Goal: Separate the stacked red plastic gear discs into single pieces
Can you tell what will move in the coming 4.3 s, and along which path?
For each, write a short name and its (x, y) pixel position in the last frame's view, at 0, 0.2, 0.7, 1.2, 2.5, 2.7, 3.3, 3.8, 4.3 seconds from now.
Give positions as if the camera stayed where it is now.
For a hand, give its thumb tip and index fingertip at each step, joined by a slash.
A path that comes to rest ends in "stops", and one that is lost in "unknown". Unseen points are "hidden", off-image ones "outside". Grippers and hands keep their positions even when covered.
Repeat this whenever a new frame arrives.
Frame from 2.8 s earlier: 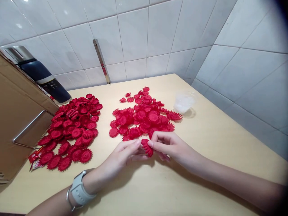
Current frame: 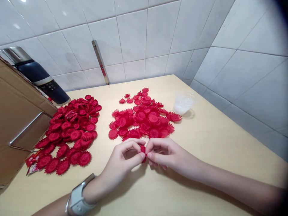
stack of red gear discs: (143, 152) (143, 147) (144, 147) (144, 149) (139, 145) (141, 145) (144, 149) (136, 142) (142, 141)
red gear disc: hidden hidden hidden hidden (148, 136) (147, 143) (148, 160) stops
red gear disc: hidden hidden hidden hidden hidden hidden (144, 142) (160, 125) (159, 124)
left hand: (147, 155)/(144, 160) (144, 152)/(145, 157) (144, 156)/(146, 158) (143, 155)/(144, 159) (141, 148)/(142, 154) (142, 150)/(144, 155) (142, 154)/(144, 160) (137, 144)/(138, 152) (139, 147)/(143, 150)
right hand: (146, 158)/(150, 160) (146, 153)/(151, 157) (146, 155)/(153, 165) (145, 157)/(154, 168) (168, 136)/(179, 140) (156, 144)/(152, 149) (152, 150)/(157, 162) (164, 128)/(169, 134) (151, 142)/(162, 155)

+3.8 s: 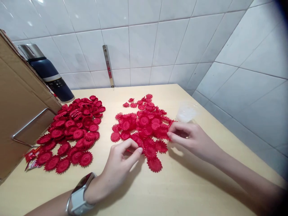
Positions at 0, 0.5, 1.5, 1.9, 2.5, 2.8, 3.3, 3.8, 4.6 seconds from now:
stack of red gear discs: (141, 146) (147, 146) (151, 157) (150, 161) (145, 155) (151, 153) (152, 159) (152, 161) (154, 165)
red gear disc: hidden hidden hidden (152, 163) (170, 131) (173, 136) stops
left hand: (142, 148)/(143, 156) (144, 151)/(148, 155) (152, 162)/(154, 168) (152, 163)/(152, 167) (147, 155)/(144, 161) (153, 158)/(154, 165) (153, 161)/(156, 169) (151, 160)/(153, 168) (151, 165)/(155, 172)
right hand: (169, 135)/(174, 142) (157, 148)/(167, 161) (151, 159)/(157, 167) (153, 162)/(155, 169) (171, 133)/(177, 139) (152, 156)/(158, 162) (151, 160)/(155, 166) (152, 160)/(155, 168) (157, 165)/(160, 169)

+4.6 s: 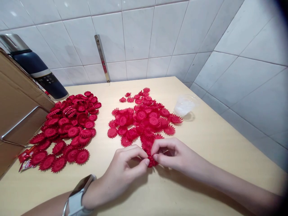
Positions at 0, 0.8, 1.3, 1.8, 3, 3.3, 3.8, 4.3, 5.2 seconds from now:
stack of red gear discs: (151, 160) (149, 156) (149, 152) (146, 153) (150, 152) (149, 156) (148, 156) (148, 157) (146, 155)
left hand: (148, 160)/(152, 167) (150, 157)/(152, 164) (151, 156)/(152, 161) (146, 155)/(143, 160) (152, 157)/(153, 161) (151, 157)/(151, 162) (151, 156)/(149, 161) stops
right hand: (154, 160)/(157, 164) (152, 165)/(158, 162) (150, 158)/(155, 162) (159, 147)/(163, 150) (150, 155)/(153, 160) (148, 158)/(153, 161) (148, 154)/(152, 161) (150, 154)/(153, 162) (158, 154)/(160, 158)

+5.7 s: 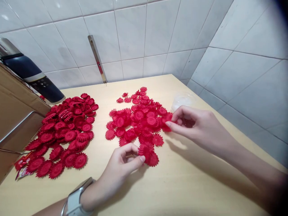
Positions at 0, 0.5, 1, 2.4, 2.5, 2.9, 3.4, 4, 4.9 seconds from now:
stack of red gear discs: (144, 152) (147, 154) (145, 156) (147, 161) (147, 161) (147, 162) (144, 155) (149, 155) (149, 160)
red gear disc: hidden hidden hidden hidden hidden (148, 165) (162, 141) (166, 135) hidden
left hand: (147, 157)/(144, 161) (152, 159)/(151, 162) (148, 158)/(148, 162) (149, 161)/(147, 166) (150, 162)/(147, 166) (150, 161)/(148, 167) (146, 155)/(143, 161) (150, 157)/(153, 165) (149, 159)/(150, 168)
right hand: (168, 127)/(173, 130) (147, 158)/(153, 163) (145, 158)/(150, 162) (147, 160)/(153, 166) (146, 161)/(152, 166) (147, 162)/(154, 168) (166, 138)/(171, 142) (147, 159)/(154, 163) (150, 158)/(157, 165)

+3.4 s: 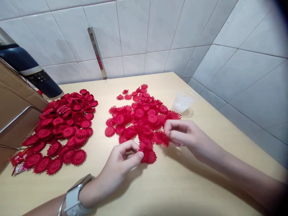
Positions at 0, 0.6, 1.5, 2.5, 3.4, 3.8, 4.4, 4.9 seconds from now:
stack of red gear discs: (144, 152) (150, 153) (150, 158) (148, 158) (146, 154) (147, 155) (151, 159) (149, 156)
red gear disc: (163, 139) (168, 133) hidden hidden hidden hidden hidden hidden
red gear disc: hidden hidden hidden hidden (159, 150) (157, 136) (158, 134) (158, 134)
left hand: (146, 153)/(143, 159) (150, 155)/(153, 163) (150, 157)/(151, 167) (151, 159)/(149, 165) (145, 155)/(141, 161) (148, 157)/(145, 162) (152, 158)/(155, 169) (148, 155)/(151, 165)
right hand: (167, 136)/(173, 140) (148, 157)/(155, 161) (150, 157)/(158, 163) (150, 160)/(156, 164) (162, 147)/(168, 151) (159, 135)/(164, 138) (149, 161)/(157, 165) (151, 160)/(156, 163)

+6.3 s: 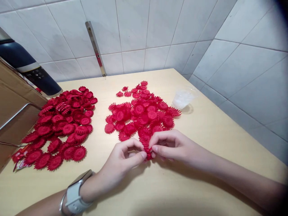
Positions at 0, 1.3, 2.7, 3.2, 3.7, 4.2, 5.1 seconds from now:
red gear disc: hidden (152, 157) (162, 141) hidden hidden hidden hidden
right hand: (152, 151)/(154, 156) (148, 153)/(155, 157) (164, 139)/(168, 141) (152, 139)/(164, 146) (147, 149)/(157, 156) (146, 154)/(155, 156) (149, 157)/(155, 159)

